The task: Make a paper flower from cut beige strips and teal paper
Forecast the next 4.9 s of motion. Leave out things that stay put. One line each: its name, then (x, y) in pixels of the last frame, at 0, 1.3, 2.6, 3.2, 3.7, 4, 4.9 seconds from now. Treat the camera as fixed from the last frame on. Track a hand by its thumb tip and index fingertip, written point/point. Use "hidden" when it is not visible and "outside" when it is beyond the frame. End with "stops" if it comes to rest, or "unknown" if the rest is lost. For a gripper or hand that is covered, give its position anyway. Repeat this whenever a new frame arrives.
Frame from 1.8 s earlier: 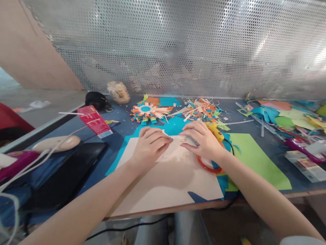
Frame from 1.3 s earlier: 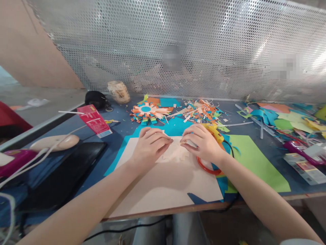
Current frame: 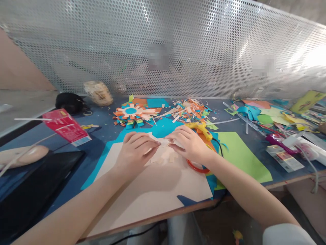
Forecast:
small teal paper disc with beige fringe: (163, 142) (158, 147) (163, 149) (165, 151) (164, 149) (164, 149) (161, 143)
left hand: (157, 145)/(159, 146) (148, 149)/(150, 153) (161, 148)/(156, 150) (162, 150)/(156, 153) (163, 149)/(155, 152) (163, 149)/(156, 151) (153, 144)/(155, 145)
right hand: (170, 145)/(165, 142) (171, 160)/(159, 157) (168, 148)/(169, 132) (171, 144)/(169, 133) (172, 140)/(171, 131) (169, 143)/(170, 133) (169, 149)/(161, 140)

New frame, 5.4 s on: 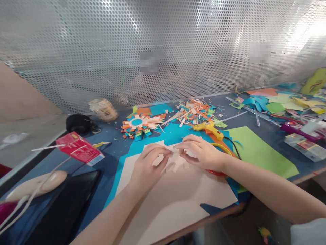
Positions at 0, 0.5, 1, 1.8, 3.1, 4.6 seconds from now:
small teal paper disc with beige fringe: (174, 152) (162, 141) (162, 150) hidden (161, 156) (160, 155)
yellow hot glue gun: (208, 129) (208, 129) (205, 127) (198, 114) (180, 135) (180, 136)
left hand: (166, 154)/(170, 156) (163, 145)/(158, 147) (161, 148)/(158, 138) (173, 162)/(176, 151) (165, 147)/(163, 139) (164, 149)/(164, 142)
right hand: (182, 155)/(172, 151) (194, 133)/(193, 124) (204, 133)/(213, 127) (198, 125)/(208, 117) (188, 144)/(188, 127) (189, 146)/(186, 128)

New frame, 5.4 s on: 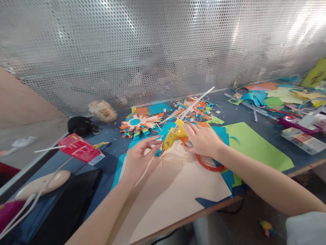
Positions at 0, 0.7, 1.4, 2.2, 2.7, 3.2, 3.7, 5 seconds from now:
yellow hot glue gun: (175, 134) (174, 136) (177, 130) (219, 91) (218, 91) (216, 94) (215, 94) (208, 100)
left hand: (160, 145)/(158, 137) (159, 145)/(158, 141) (140, 126)/(136, 123) (187, 115)/(185, 114) (184, 117)/(183, 117) (179, 118)/(177, 111) (181, 124)/(176, 126) (193, 123)/(192, 114)
right hand: (185, 143)/(181, 128) (185, 145)/(181, 129) (187, 137)/(186, 121) (218, 101)/(230, 90) (217, 101)/(228, 91) (215, 102)/(226, 95) (214, 103)/(224, 96) (208, 108)/(216, 103)

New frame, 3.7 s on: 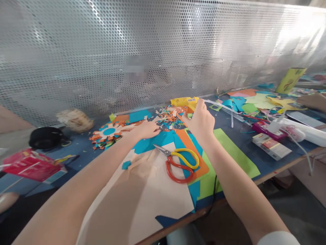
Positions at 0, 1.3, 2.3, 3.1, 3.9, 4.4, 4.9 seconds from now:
yellow hot glue gun: (186, 103) (180, 109) (174, 121) (176, 120) (178, 119) (170, 122) (171, 119)
left hand: (160, 132)/(155, 135) (169, 131)/(170, 122) (168, 138)/(168, 138) (161, 132)/(160, 132) (169, 140)/(171, 133) (164, 139)/(164, 138) (159, 139)/(161, 140)
right hand: (186, 112)/(196, 104) (180, 117)/(189, 111) (173, 127)/(181, 122) (175, 126)/(183, 122) (175, 124)/(185, 121) (170, 128)/(179, 124) (171, 126)/(180, 123)

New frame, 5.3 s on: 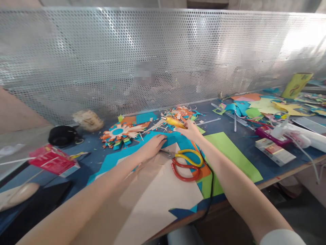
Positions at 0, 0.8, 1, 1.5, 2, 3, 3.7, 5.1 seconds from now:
yellow hot glue gun: (177, 123) (175, 127) (180, 123) (182, 122) (176, 124) (160, 133) (151, 139) (146, 146)
short beige paper strip: hidden hidden hidden hidden hidden (145, 158) (138, 151) (135, 149)
left hand: (167, 140)/(169, 141) (172, 143)/(174, 144) (168, 143)/(170, 144) (158, 140)/(162, 139) (147, 156)/(151, 147) (142, 169)/(146, 156) (135, 154)/(140, 145) (136, 152)/(136, 151)
right hand: (176, 129)/(184, 127) (174, 132)/(181, 129) (181, 129)/(186, 124) (179, 128)/(188, 124) (176, 129)/(184, 125) (168, 140)/(173, 121) (164, 144)/(163, 126) (162, 148)/(155, 137)

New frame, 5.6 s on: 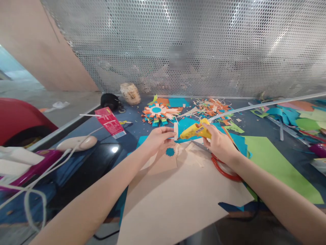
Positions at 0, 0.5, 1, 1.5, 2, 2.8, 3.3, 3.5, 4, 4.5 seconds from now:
small teal paper disc with beige fringe: (170, 152) (170, 152) (170, 152) (170, 152) (170, 152) (170, 152) (171, 150) (171, 151) (170, 134) (168, 134)
yellow hot glue gun: (197, 131) (199, 129) (222, 120) (220, 125) (220, 127) (226, 131) stops
short beige paper strip: (176, 131) (176, 131) (176, 130) (176, 130) (180, 132) (183, 134) (187, 136) (187, 136) (193, 128) (183, 148)
left hand: (178, 134)/(175, 132) (177, 133)/(175, 131) (178, 133)/(176, 130) (179, 132)/(177, 130) (182, 135)/(179, 131) (185, 139)/(182, 135) (175, 156)/(170, 147) (174, 157)/(170, 149) (173, 134)/(172, 122) (171, 129)/(172, 122)
right hand: (205, 137)/(201, 125) (207, 136)/(205, 121) (221, 127)/(231, 113) (221, 130)/(230, 119) (214, 128)/(215, 124) (183, 133)/(183, 136) (188, 136)/(188, 138) (188, 135)/(188, 137) (196, 127)/(196, 130) (184, 146)/(186, 147)

